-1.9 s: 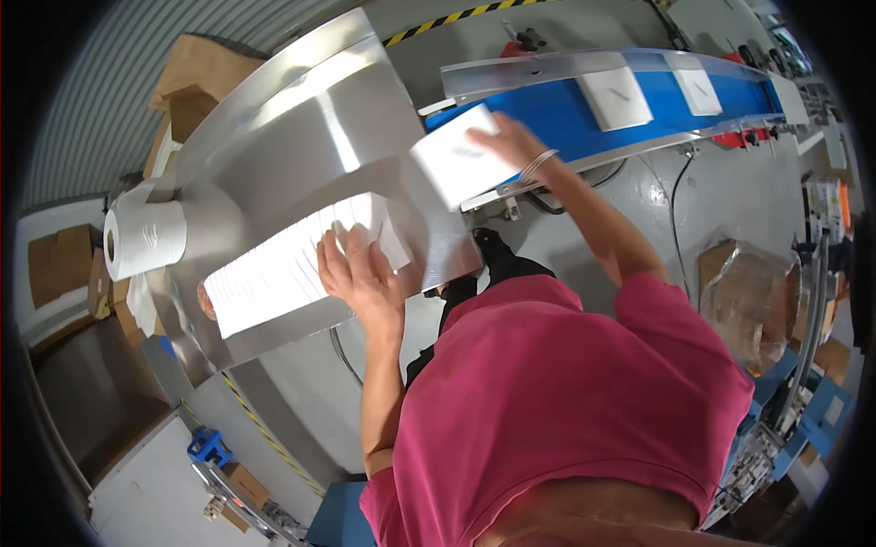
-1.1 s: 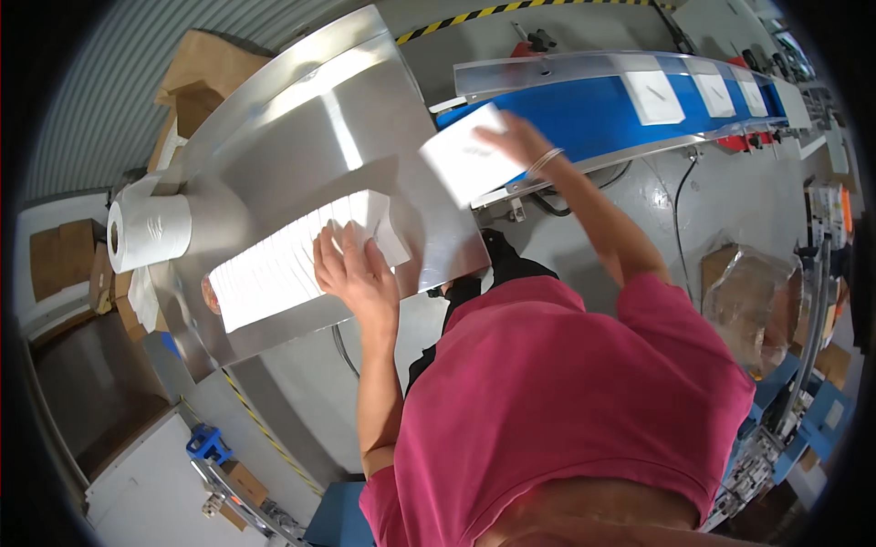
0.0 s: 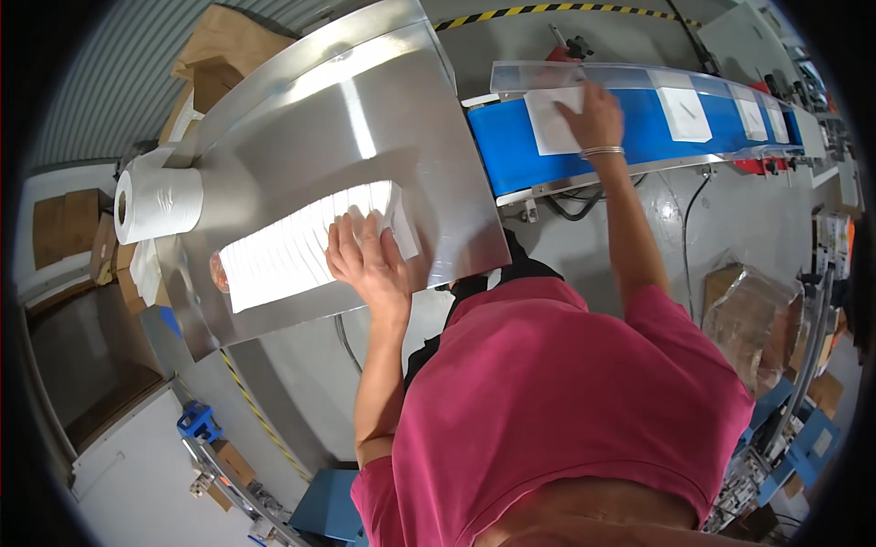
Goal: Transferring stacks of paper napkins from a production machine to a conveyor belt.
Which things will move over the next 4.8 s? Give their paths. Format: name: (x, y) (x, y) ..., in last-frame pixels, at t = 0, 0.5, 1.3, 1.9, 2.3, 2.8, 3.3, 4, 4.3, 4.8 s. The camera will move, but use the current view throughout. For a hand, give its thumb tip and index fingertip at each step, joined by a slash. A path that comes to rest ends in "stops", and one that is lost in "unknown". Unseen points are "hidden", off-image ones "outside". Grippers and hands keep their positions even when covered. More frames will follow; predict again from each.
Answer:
small white napkin stack: (557, 120) (785, 135) (785, 135) (785, 135) (785, 135) (785, 135) hidden hidden hidden hidden
small white napkin stack: hidden (477, 199) (766, 136) (766, 136) (766, 136) (766, 136) (766, 136) hidden hidden hidden
small white napkin stack: hidden hidden (409, 244) (594, 132) (771, 158) (771, 158) (771, 158) (771, 158) (771, 158) hidden
small white napkin stack: hidden hidden hidden hidden (429, 226) (590, 121) (732, 153) stops
small white napkin stack: hidden hidden hidden hidden hidden hidden (391, 238) (674, 144) stops
small white napkin stack: hidden hidden hidden hidden hidden hidden hidden (366, 228) (433, 180) (601, 118)
left hand: (383, 236)/(372, 215) (373, 240)/(349, 222) (382, 240)/(358, 221) (363, 248)/(352, 225) (366, 245)/(355, 229) (346, 254)/(335, 232) (357, 246)/(327, 229) (352, 250)/(344, 233) (335, 254)/(315, 236) (336, 255)/(330, 238)
right hand: (549, 109)/(567, 89) (434, 194)/(438, 173) (414, 210)/(399, 187) (553, 108)/(574, 80) (392, 218)/(377, 195) (578, 98)/(602, 84) (400, 202)/(397, 179) (390, 220)/(367, 190) (442, 161)/(453, 152) (417, 192)/(399, 159)

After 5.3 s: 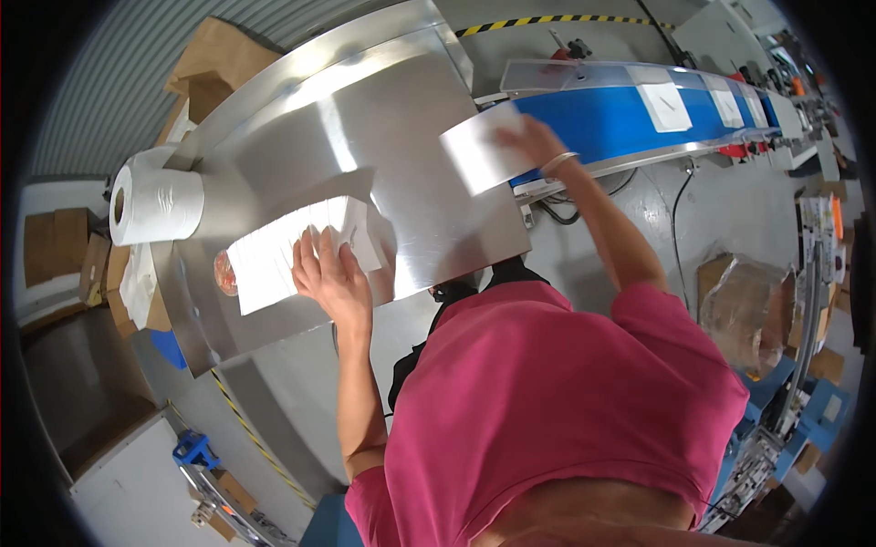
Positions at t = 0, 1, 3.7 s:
small white napkin stack: (486, 148) (652, 107) hidden
left hand: (345, 249)/(330, 227) (331, 258)/(318, 237) (302, 267)/(284, 250)
right hand: (502, 145)/(499, 127) (517, 129)/(527, 119) (530, 123)/(535, 104)

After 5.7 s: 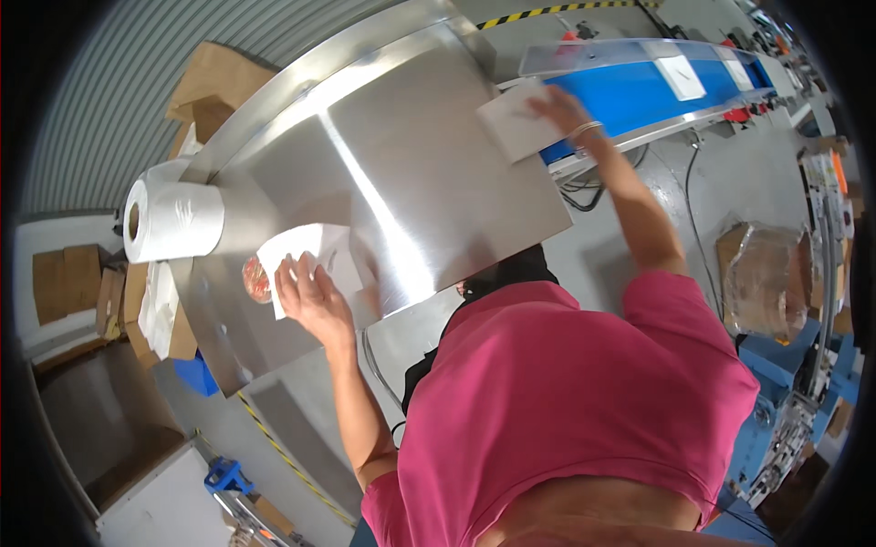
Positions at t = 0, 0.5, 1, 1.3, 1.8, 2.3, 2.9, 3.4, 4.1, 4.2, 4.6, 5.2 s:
row of white napkins: (307, 263) (307, 263) (307, 263) (307, 263) (286, 256) (403, 194) (452, 177) (454, 179) (446, 163) (438, 162) (442, 156) (492, 149)
small white napkin stack: (521, 120) (693, 80) (693, 80) (693, 80) (693, 80) (693, 80) (693, 80) hidden hidden hidden hidden hidden
small white napkin stack: hidden (331, 251) (521, 123) (776, 61) (776, 61) (776, 61) (776, 61) (776, 61) (776, 61) (776, 61) hidden hidden
small white napkin stack: hidden hidden hidden hidden (336, 245) (562, 119) (741, 73) (741, 73) (741, 73) (741, 73) (741, 73) hidden
small white napkin stack: hidden hidden hidden hidden hidden hidden hidden (528, 152) (639, 92) stops
small white napkin stack: hidden hidden hidden hidden hidden hidden hidden hidden (503, 145) (500, 145) (500, 152) (634, 88)
left hand: (320, 266)/(305, 250) (330, 265)/(323, 251) (310, 272)/(294, 255) (315, 272)/(304, 255) (317, 268)/(274, 253) (394, 223)/(371, 204) (452, 214)/(444, 190) (446, 209)/(426, 185) (434, 204)/(435, 182) (434, 204)/(435, 182) (440, 199)/(433, 181) (445, 187)/(458, 168)
right hand: (539, 121)/(532, 103) (367, 231)/(340, 205) (537, 123)/(536, 99) (511, 104)/(516, 72) (349, 227)/(343, 207) (537, 108)/(542, 107) (520, 164)/(506, 129) (518, 139)/(520, 138) (486, 174)/(465, 137) (471, 178)/(450, 145) (467, 184)/(453, 159) (630, 77)/(641, 70)

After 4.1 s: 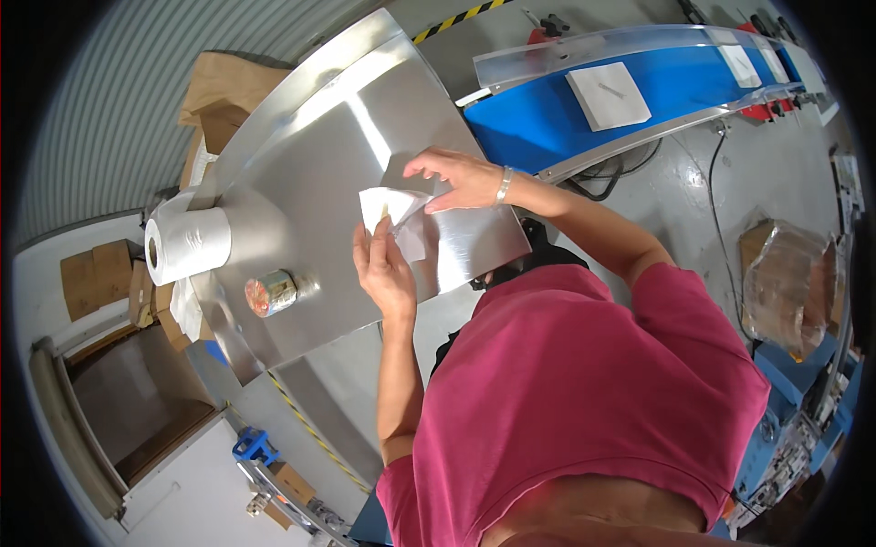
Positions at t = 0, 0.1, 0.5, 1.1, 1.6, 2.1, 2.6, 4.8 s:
row of white napkins: (383, 209) (376, 210) (375, 206) (420, 194) (538, 162) (630, 83) (723, 90) hidden
small white napkin stack: (409, 208) (403, 210) (410, 213) (614, 83) (705, 76) hidden hidden hidden
left hand: (386, 240)/(384, 220) (386, 239)/(384, 220) (389, 236)/(382, 220) (392, 225)/(402, 207) (484, 160)/(485, 147) (476, 187)/(476, 171) (493, 192)/(495, 186) unknown
right hand: (433, 206)/(410, 173) (420, 212)/(397, 181) (419, 216)/(404, 192) (615, 67)/(629, 57) (528, 137)/(515, 123) (632, 74)/(649, 69) (594, 234)/(596, 235) (605, 504)/(616, 509)

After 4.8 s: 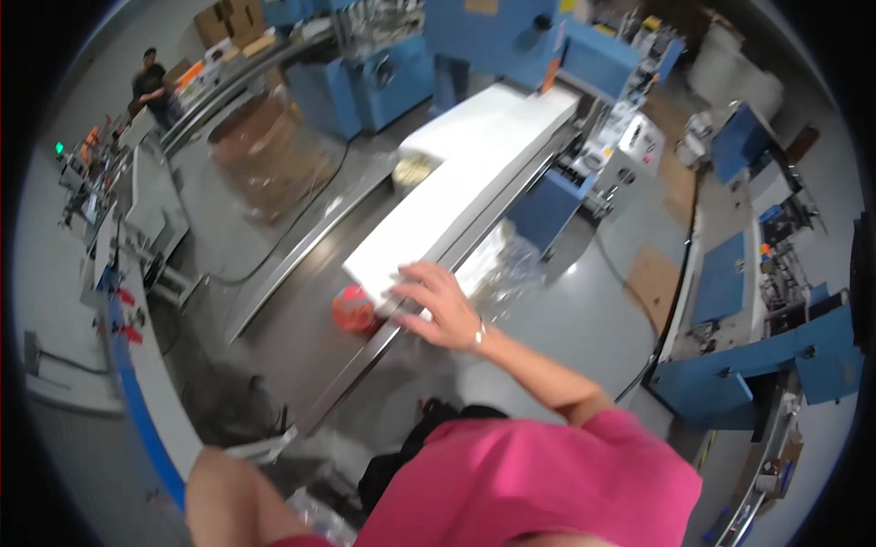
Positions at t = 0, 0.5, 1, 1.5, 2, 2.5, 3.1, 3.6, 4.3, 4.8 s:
long row of white napkins: (418, 239) (410, 234) (413, 235) (433, 227) (435, 221) (435, 221) (431, 225) (422, 229) (353, 298) (356, 289)
red-topped can: (356, 309) (348, 311) (311, 272) stops
right hand: (404, 319)/(401, 294) (380, 317)/(361, 295) (399, 318)/(384, 302) (506, 192)/(517, 170) (507, 186)/(515, 161) (508, 187)/(513, 163) (502, 179)/(502, 170) (484, 181)/(490, 174) (410, 248)/(408, 222) (319, 284)/(319, 246)

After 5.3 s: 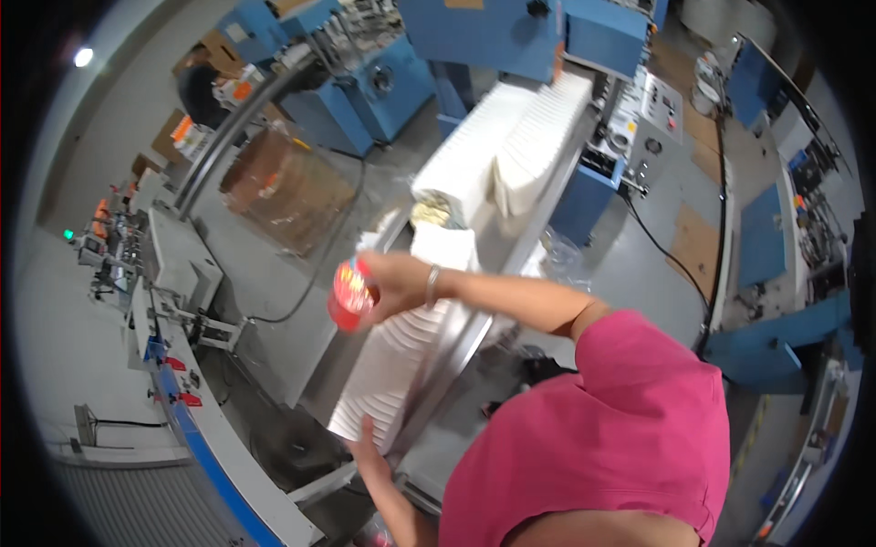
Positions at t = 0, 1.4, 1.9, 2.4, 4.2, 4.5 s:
long row of white napkins: (401, 342) (405, 336) (405, 344) (401, 354) outside outside
red-topped can: (353, 293) (480, 215) (494, 208) (494, 208) hidden hidden
left hand: (368, 417)/(346, 412) (363, 422)/(341, 418) (354, 426)/(353, 422) (370, 411)/(359, 403) outside outside
right hand: (366, 321)/(362, 270) (476, 235)/(491, 199) (427, 249)/(455, 227) (433, 292)/(451, 274) outside outside

